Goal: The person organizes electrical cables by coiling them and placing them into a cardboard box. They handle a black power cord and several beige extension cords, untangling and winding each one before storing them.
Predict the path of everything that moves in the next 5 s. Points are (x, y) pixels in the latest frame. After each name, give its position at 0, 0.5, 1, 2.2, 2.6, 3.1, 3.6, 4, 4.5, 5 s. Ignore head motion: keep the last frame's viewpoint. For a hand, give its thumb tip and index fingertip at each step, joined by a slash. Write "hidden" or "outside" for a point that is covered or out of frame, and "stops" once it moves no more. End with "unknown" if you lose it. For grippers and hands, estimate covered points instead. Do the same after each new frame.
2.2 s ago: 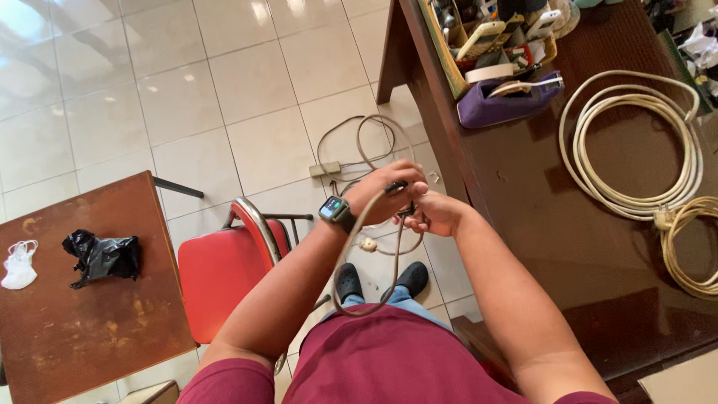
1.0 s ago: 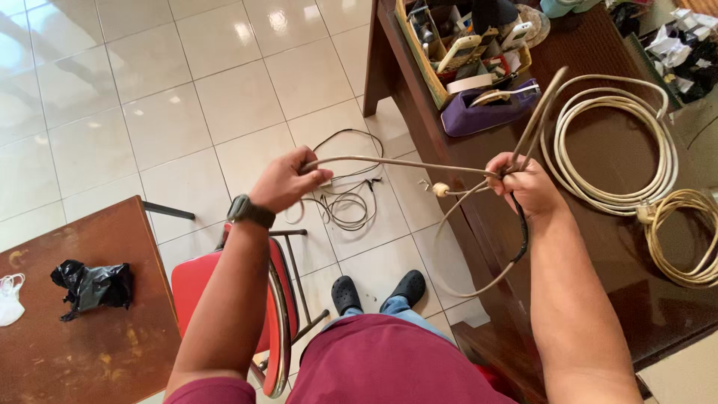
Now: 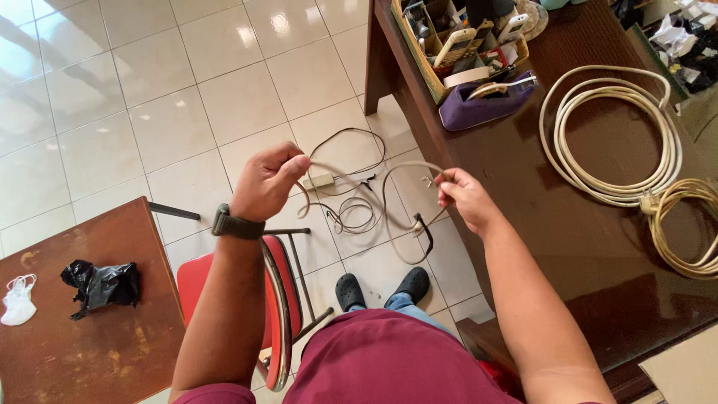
gray-beige extension cord with black tape: (387, 191) (379, 180) (382, 178) (333, 214) (342, 225) (363, 178) (351, 186) (372, 197) (353, 200) (365, 194)
left hand: (303, 159)/(301, 173) (336, 161)/(323, 174) (344, 172)/(333, 177) (335, 130)/(336, 137) (335, 152)/(333, 156) (336, 173)/(342, 168) (283, 145)/(292, 137) (348, 185)/(353, 185) (285, 172)/(290, 171) (354, 186)/(353, 182)
right hand: (444, 185)/(438, 183) (442, 153)/(435, 154) (436, 154)/(428, 151) (359, 248)/(359, 245) (394, 243)/(391, 228) (388, 179)/(398, 194) (408, 219)/(409, 229) (399, 206)/(397, 218) (433, 226)/(438, 240) (399, 212)/(401, 210)

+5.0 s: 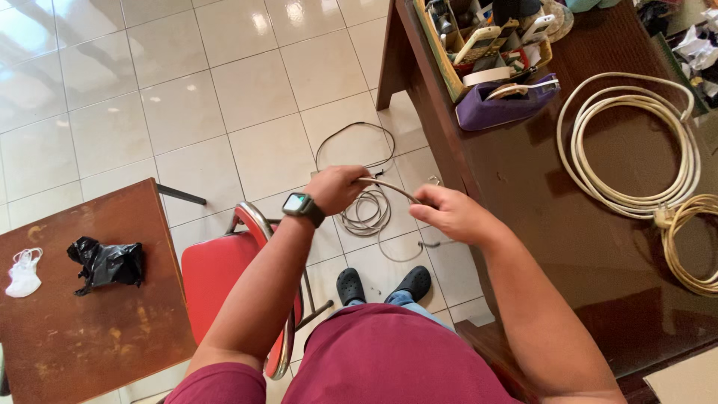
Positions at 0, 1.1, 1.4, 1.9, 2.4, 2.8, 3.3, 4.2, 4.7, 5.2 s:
gray-beige extension cord with black tape: (379, 191) (359, 213) (340, 219) (356, 210) (360, 221) (374, 218) (371, 222) (362, 204) (374, 197) (378, 198)
left hand: (369, 182)/(368, 178) (353, 174)/(349, 161) (351, 134)/(357, 142) (295, 123)/(302, 135) (334, 185)/(342, 193) (347, 187)/(361, 198) (387, 190)/(382, 182) (347, 200)/(339, 221) (370, 185)/(353, 212) (387, 196)/(369, 195)
right hand: (413, 210)/(415, 209) (418, 266)/(411, 267) (391, 294)/(388, 291) (438, 271)/(448, 280) (431, 210)/(436, 206) (422, 191)/(420, 188) (387, 215)/(388, 208) (422, 194)/(418, 189) (409, 193)/(403, 181) (399, 198)/(393, 184)

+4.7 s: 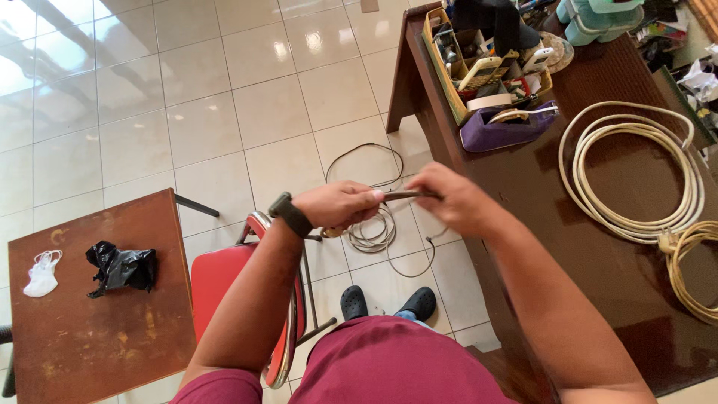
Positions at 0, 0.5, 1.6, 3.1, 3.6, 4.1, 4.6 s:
gray-beige extension cord with black tape: (384, 204) (388, 207) (332, 218) (361, 203) (379, 166) (333, 194) (316, 202)
left hand: (380, 192)/(363, 218) (397, 205)/(380, 204) (306, 169)/(318, 181) (360, 194)/(352, 218) (368, 163)/(363, 176) (324, 147)/(325, 160) (298, 189)/(303, 188)
right hand: (417, 202)/(412, 191) (408, 207)/(402, 193) (396, 271)/(391, 272) (379, 196)/(370, 169) (411, 177)/(440, 124) (391, 244)/(402, 242) (440, 222)/(443, 215)

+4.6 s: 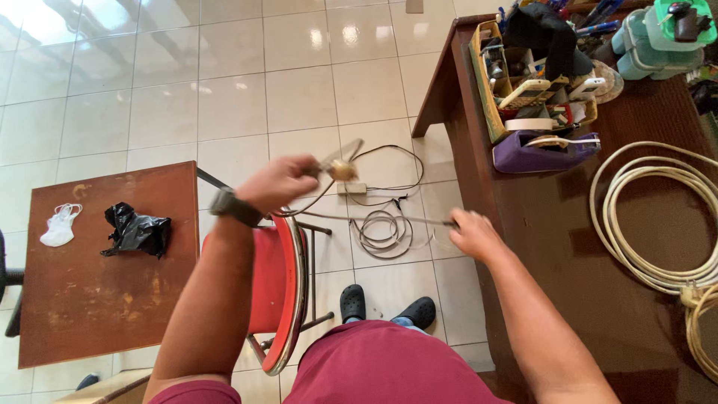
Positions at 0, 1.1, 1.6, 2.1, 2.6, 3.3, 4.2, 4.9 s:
gray-beige extension cord with black tape: (331, 196) (402, 206) (411, 208) (405, 199) (380, 204) (374, 219) (386, 232) (393, 233)
left hand: (317, 181)/(322, 180) (386, 211)/(390, 212) (414, 197)/(416, 184) (406, 194)/(408, 197) (387, 201)/(384, 212) (389, 203)/(370, 226) (389, 212)/(385, 213) (399, 206)/(386, 231)
right hand: (451, 232)/(455, 225) (427, 203)/(418, 185) (424, 196)/(426, 184) (428, 211)/(438, 196) (400, 235)/(413, 217) (398, 205)/(399, 199) (405, 217)/(401, 222) (401, 225)/(401, 217)

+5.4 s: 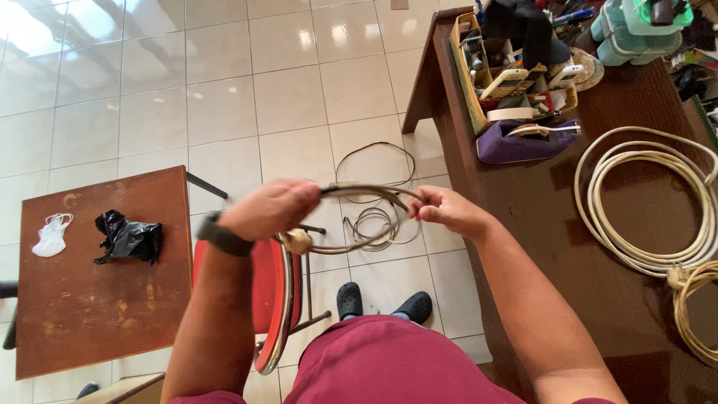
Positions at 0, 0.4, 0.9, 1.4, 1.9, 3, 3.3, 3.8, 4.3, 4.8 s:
gray-beige extension cord with black tape: (359, 213) (266, 178) (369, 164) (391, 197) (379, 196) (371, 203) (361, 203) (309, 213) (367, 194) (386, 199)
left hand: (315, 185)/(306, 211) (203, 162)/(211, 192) (312, 166)/(332, 188) (346, 189)/(344, 215) (331, 151)/(338, 172) (341, 180)/(346, 200) (322, 192)/(324, 223) (233, 216)/(242, 249) (362, 229)/(350, 239) (384, 233)/(379, 235)
right hand: (422, 212)/(419, 212) (480, 202)/(483, 216) (420, 219)/(421, 221) (450, 193)/(446, 130) (427, 191)/(417, 208) (392, 245)/(395, 233) (383, 257)/(377, 223) (420, 253)/(420, 260) (421, 198)/(417, 200) (402, 203)/(408, 196)

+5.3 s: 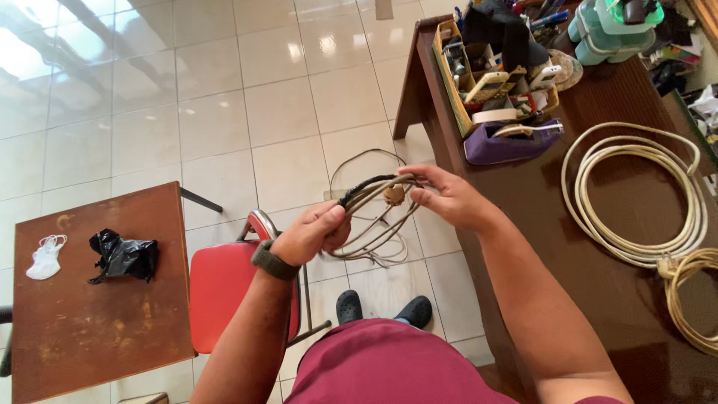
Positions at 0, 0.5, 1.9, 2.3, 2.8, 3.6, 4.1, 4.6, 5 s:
gray-beige extension cord with black tape: (368, 213) (361, 222) (397, 202) (404, 196) (410, 198) (304, 212) (363, 209) (368, 201) (379, 170)
left hand: (337, 207)/(334, 230) (328, 203)/(317, 226) (410, 218)/(394, 204) (413, 193)/(400, 203) (379, 205)/(365, 221) (262, 236)/(265, 253) (369, 236)/(359, 234) (366, 215)/(360, 210) (357, 202)/(355, 201)
right hand: (411, 194)/(401, 172) (390, 204)/(384, 177) (411, 190)/(420, 189) (412, 203)/(425, 156) (355, 277)/(347, 259) (423, 218)/(428, 233) (386, 215)/(382, 207) (385, 206)/(387, 199) (379, 260)/(375, 232)

